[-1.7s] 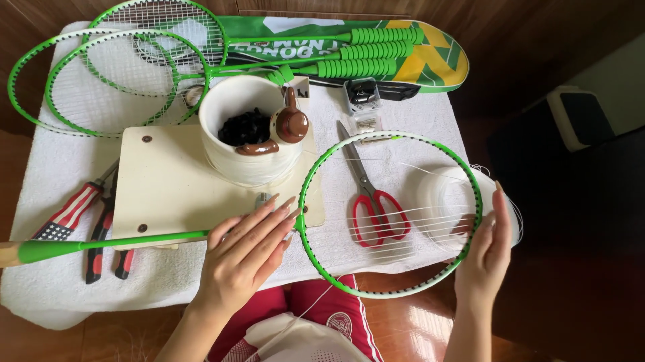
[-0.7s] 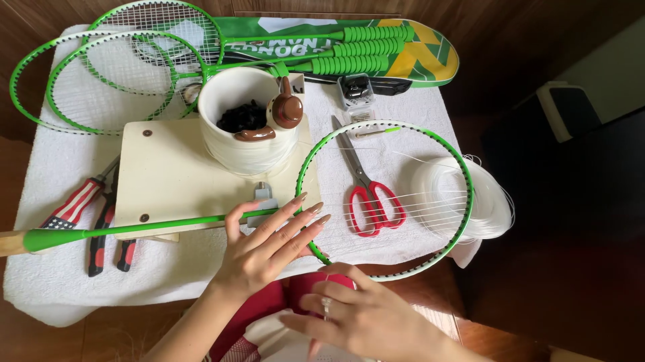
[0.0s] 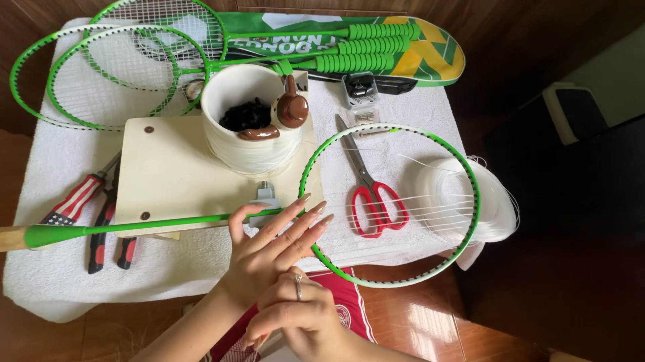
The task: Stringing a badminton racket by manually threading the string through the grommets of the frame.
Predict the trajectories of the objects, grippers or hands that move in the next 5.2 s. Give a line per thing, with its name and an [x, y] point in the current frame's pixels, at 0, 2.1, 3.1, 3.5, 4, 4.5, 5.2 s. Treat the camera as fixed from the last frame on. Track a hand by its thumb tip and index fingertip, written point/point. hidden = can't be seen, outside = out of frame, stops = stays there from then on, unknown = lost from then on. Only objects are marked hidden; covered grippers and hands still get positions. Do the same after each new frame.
white racket string: [300, 274] [331, 277] [338, 285] [339, 285] [339, 285] [340, 285] [347, 280]
left hand: [314, 243]/[321, 223] [325, 335]/[330, 304] [325, 299]/[335, 295] [323, 297]/[333, 292] [325, 298]/[334, 293] [323, 295]/[332, 290] [332, 297]/[337, 284]
right hand: [267, 315]/[254, 330] [343, 336]/[341, 340] [342, 336]/[330, 317] [343, 334]/[328, 319] [345, 331]/[331, 316] [346, 331]/[330, 316] [393, 292]/[371, 286]

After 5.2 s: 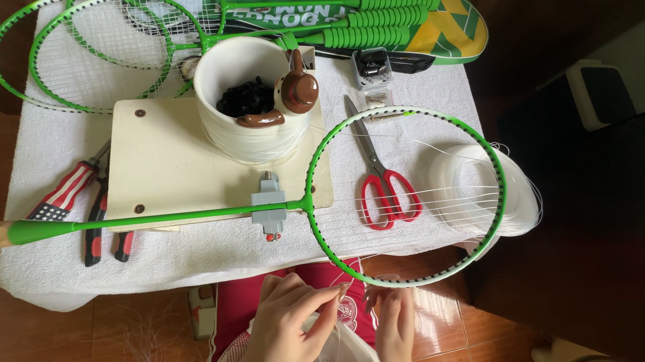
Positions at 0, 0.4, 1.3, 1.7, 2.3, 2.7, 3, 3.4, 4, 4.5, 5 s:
white racket string: [349, 281] [357, 266] [368, 256] [457, 271] [491, 266] [496, 250] [501, 253] [508, 243] [503, 250] [456, 250] [435, 259]
left hand: [333, 300]/[338, 288] [344, 291]/[342, 275] [302, 276]/[305, 251] [327, 254]/[339, 228] [324, 249]/[330, 237] [324, 248]/[330, 236] [324, 248]/[330, 236] [324, 248]/[333, 231] [347, 261]/[351, 247] [431, 264]/[442, 244] [418, 268]/[417, 258]
right hand: [398, 293]/[374, 284] [378, 268]/[363, 260] [450, 308]/[443, 302] [570, 258]/[577, 277] [627, 245]/[620, 265] [625, 218]/[619, 233] [640, 227]/[635, 245] [639, 214]/[627, 230] [606, 250]/[596, 258] [462, 253]/[456, 237] [417, 256]/[417, 254]

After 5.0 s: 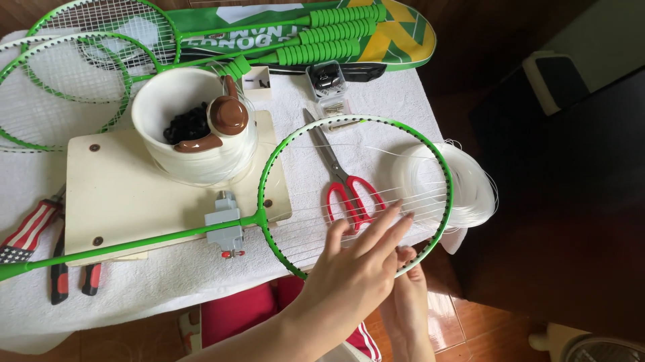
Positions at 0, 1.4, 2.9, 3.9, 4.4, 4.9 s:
white racket string: [405, 256] [431, 257] [440, 257] [442, 279] [424, 271] [424, 276]
left hand: [383, 267]/[382, 258] [412, 270]/[434, 249] [433, 262]/[458, 243] [397, 313]/[404, 316] [382, 284]/[397, 312] [387, 285]/[392, 295]
right hand: [393, 255]/[393, 253] [420, 252]/[398, 245] [429, 266]/[430, 251] [472, 272]/[455, 256] [435, 289]/[422, 280] [420, 301]/[413, 286]

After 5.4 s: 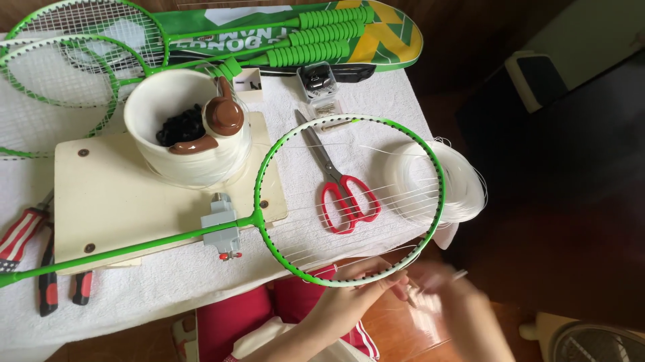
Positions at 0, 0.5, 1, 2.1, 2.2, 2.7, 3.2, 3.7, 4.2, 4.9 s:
white racket string: [411, 280] [415, 274] [412, 269] [418, 268] [422, 267] [436, 258] [431, 252] [304, 285] [315, 295] [296, 299]
left hand: [398, 279]/[403, 286] [385, 327]/[391, 310] [407, 341]/[414, 330] [386, 333]/[391, 321] [371, 341]/[376, 316] [316, 285]/[329, 297] [314, 282]/[322, 289] [273, 318]/[281, 320] [296, 346]/[295, 361] [282, 327]/[306, 317]
right hand: [420, 282]/[411, 263] [443, 211]/[422, 203] [442, 214]/[422, 201] [453, 223]/[422, 210] [443, 254]/[412, 238] [455, 278]/[448, 244] [479, 267]/[456, 243] [411, 316]/[397, 302] [301, 332]/[291, 327] [347, 325]/[341, 331]

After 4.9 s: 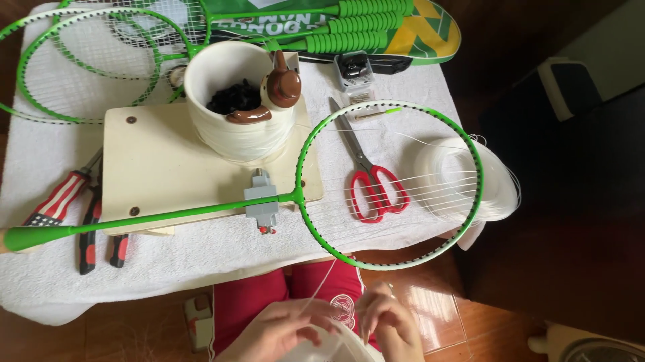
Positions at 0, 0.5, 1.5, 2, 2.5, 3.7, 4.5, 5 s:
white racket string: [319, 288] [314, 286] [331, 270] [341, 251] [343, 244] [383, 261] [416, 275] [354, 261]
left hand: [305, 314]/[329, 306] [264, 350]/[288, 354] [309, 287]/[320, 278] [325, 285]/[324, 267] [323, 287]/[324, 270] [361, 288]/[368, 265] [374, 299]/[384, 310] [376, 323]/[377, 325]
right hand: [368, 317]/[361, 323] [320, 323]/[314, 344] [345, 307]/[339, 281] [348, 260]/[341, 252] [350, 263]/[340, 254] [414, 258]/[412, 252] [356, 283]/[369, 254] [366, 254]/[362, 250]

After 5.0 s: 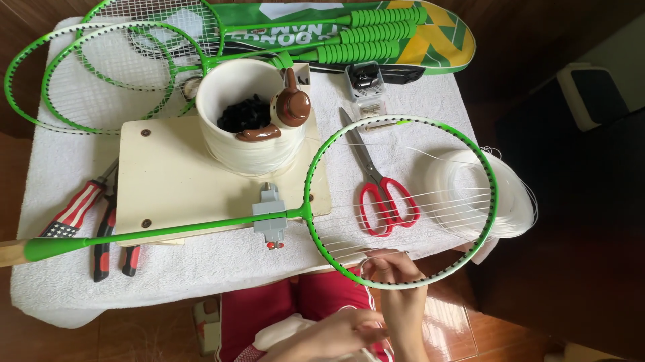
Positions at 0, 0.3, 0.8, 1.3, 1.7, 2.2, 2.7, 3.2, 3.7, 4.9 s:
white racket string: [364, 266] [361, 268] [363, 269] [361, 270] [364, 263] [359, 264] [362, 271] [349, 289] [350, 283] [346, 289]
left hand: [386, 331]/[387, 332] [359, 326]/[370, 317] [357, 312]/[359, 322] [349, 304]/[356, 308] [341, 290]/[351, 301] [338, 276]/[359, 298] [346, 284]/[359, 307] [349, 356]/[351, 359] [343, 319]/[359, 314] [341, 354]/[330, 351]
right hand: [376, 260]/[372, 257] [377, 260]/[372, 256] [380, 259]/[377, 255] [375, 264]/[370, 263] [379, 258]/[376, 255] [372, 269]/[364, 265] [370, 274]/[360, 261] [371, 334]/[363, 312] outside/[219, 326] [453, 271]/[424, 274]

